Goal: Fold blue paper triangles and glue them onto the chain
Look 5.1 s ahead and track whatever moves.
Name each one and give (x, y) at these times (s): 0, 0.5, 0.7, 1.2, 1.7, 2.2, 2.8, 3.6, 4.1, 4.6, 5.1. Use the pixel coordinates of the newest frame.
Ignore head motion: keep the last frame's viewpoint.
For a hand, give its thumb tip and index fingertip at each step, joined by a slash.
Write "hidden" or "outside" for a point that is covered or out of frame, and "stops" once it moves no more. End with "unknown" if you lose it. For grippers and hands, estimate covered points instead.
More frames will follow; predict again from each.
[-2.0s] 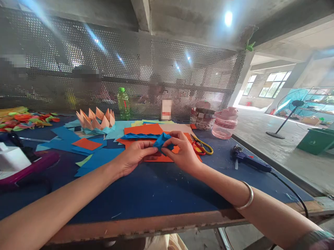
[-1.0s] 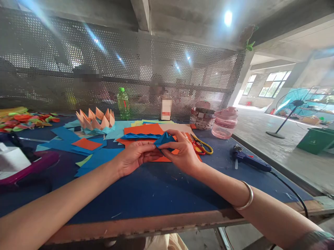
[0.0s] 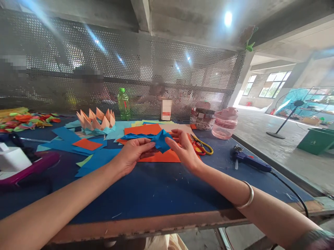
left hand: (159, 143)/(156, 145) (162, 145)/(159, 148) (162, 145)/(160, 146) (163, 148)/(162, 149) (164, 150)/(162, 152) (159, 142)/(155, 144) (160, 148)/(157, 145) (158, 144)/(154, 142) (159, 145)/(159, 141) (156, 140)/(155, 139) (158, 141)/(158, 140)
right hand: (167, 139)/(170, 133) (159, 149)/(164, 154) (160, 149)/(163, 151) (160, 150)/(165, 155) (159, 154)/(160, 153) (160, 146)/(161, 145) (165, 144)/(166, 145) (163, 146)/(164, 149) (161, 145)/(162, 147) (161, 150)/(162, 139) (160, 154)/(158, 140)

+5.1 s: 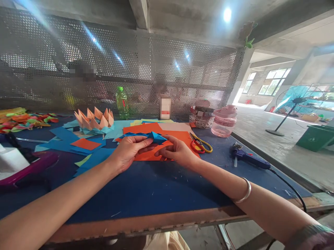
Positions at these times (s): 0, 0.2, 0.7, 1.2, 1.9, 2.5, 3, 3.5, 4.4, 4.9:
right hand: (159, 152)/(157, 139) (158, 151)/(155, 140) (161, 142)/(162, 145) (162, 141)/(163, 144) (163, 142)/(167, 143) (165, 140)/(168, 142) stops

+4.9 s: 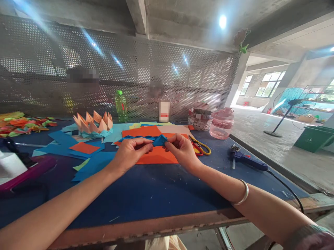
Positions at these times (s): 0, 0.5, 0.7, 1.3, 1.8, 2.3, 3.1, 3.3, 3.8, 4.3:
folded blue paper triangle: (160, 140) (160, 140) (160, 140) (159, 143) (156, 143) (155, 143) (157, 145) stops
left hand: (155, 145)/(155, 145) (156, 145)/(152, 149) (156, 144)/(151, 149) (157, 145)/(156, 147) (156, 146)/(149, 150) (155, 145)/(147, 150) (159, 150)/(155, 152) (159, 151)/(156, 150) (158, 150)/(154, 150) (159, 151)/(155, 152)
right hand: (164, 143)/(169, 145) (165, 142)/(169, 144) (165, 142)/(170, 141) (162, 145)/(167, 141) (162, 146)/(165, 142) (166, 139)/(163, 141) (161, 149)/(159, 148) (162, 150)/(162, 143) (162, 150)/(162, 145) (162, 150)/(161, 147)

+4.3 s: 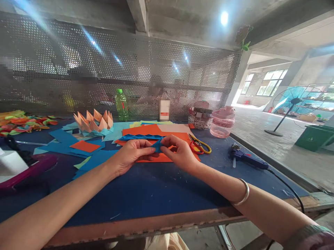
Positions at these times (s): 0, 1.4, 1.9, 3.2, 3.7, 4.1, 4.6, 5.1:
right hand: (162, 148)/(161, 145) (164, 149)/(153, 147) (161, 150)/(152, 144) (165, 142)/(160, 135) (158, 147)/(161, 152) (161, 149)/(162, 155) (156, 150)/(160, 153) (154, 156)/(168, 157)

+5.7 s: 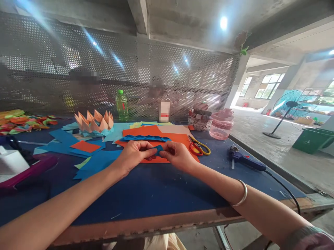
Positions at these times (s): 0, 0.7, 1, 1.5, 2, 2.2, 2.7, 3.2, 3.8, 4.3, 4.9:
chain of blue paper triangles: (145, 138) (145, 138) (145, 138) (146, 138) (143, 133) (145, 132) (147, 140) (145, 140) (143, 143) (141, 146) (145, 141)
dark blue hot glue gun: (245, 160) (245, 160) (245, 160) (245, 160) (241, 155) (240, 154) (213, 123) (199, 125) (195, 132) (194, 135) (193, 139)
left hand: (161, 150)/(156, 154) (163, 151)/(157, 155) (158, 144)/(157, 144) (161, 141)/(167, 135) (164, 132)/(166, 135) (163, 130)/(165, 134) (162, 136)/(164, 139) (162, 141)/(166, 137) (162, 143)/(163, 142) (164, 141)/(165, 143) (163, 139)/(166, 142)
right hand: (159, 154)/(165, 156) (163, 153)/(163, 157) (170, 151)/(167, 153) (224, 148)/(227, 150) (248, 162)/(245, 157) (245, 161)/(244, 155) (205, 132)/(204, 133) (193, 135)/(194, 139) (189, 141)/(192, 146) (189, 144)/(188, 148) (190, 147)/(188, 149)

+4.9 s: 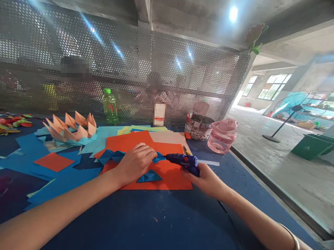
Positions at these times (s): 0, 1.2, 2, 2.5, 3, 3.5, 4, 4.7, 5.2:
folded blue paper triangle: (150, 177) (150, 177) (150, 177) (150, 177) (150, 177) (150, 177) (148, 177) (165, 154) (166, 153)
chain of blue paper triangles: (128, 158) (129, 155) (127, 153) (125, 153) (121, 151) (123, 153) (121, 152) (124, 149) (123, 153)
dark blue hot glue gun: (187, 162) (185, 168) (187, 166) (188, 164) (223, 170) (233, 178) (240, 186) stops
left hand: (150, 157)/(154, 160) (156, 160)/(157, 162) (152, 156)/(153, 158) (150, 153)/(153, 155) (147, 149)/(152, 153) (147, 150)/(151, 154) (145, 149)/(149, 154) (147, 152)/(152, 157) (149, 152)/(153, 156)
right hand: (182, 171)/(180, 172) (181, 176)/(184, 177) (183, 173)/(185, 174) (185, 170)/(186, 170) (225, 179)/(225, 171) (234, 179)/(233, 169) (147, 175)/(157, 175) (172, 154)/(172, 153) (172, 155)/(173, 153)

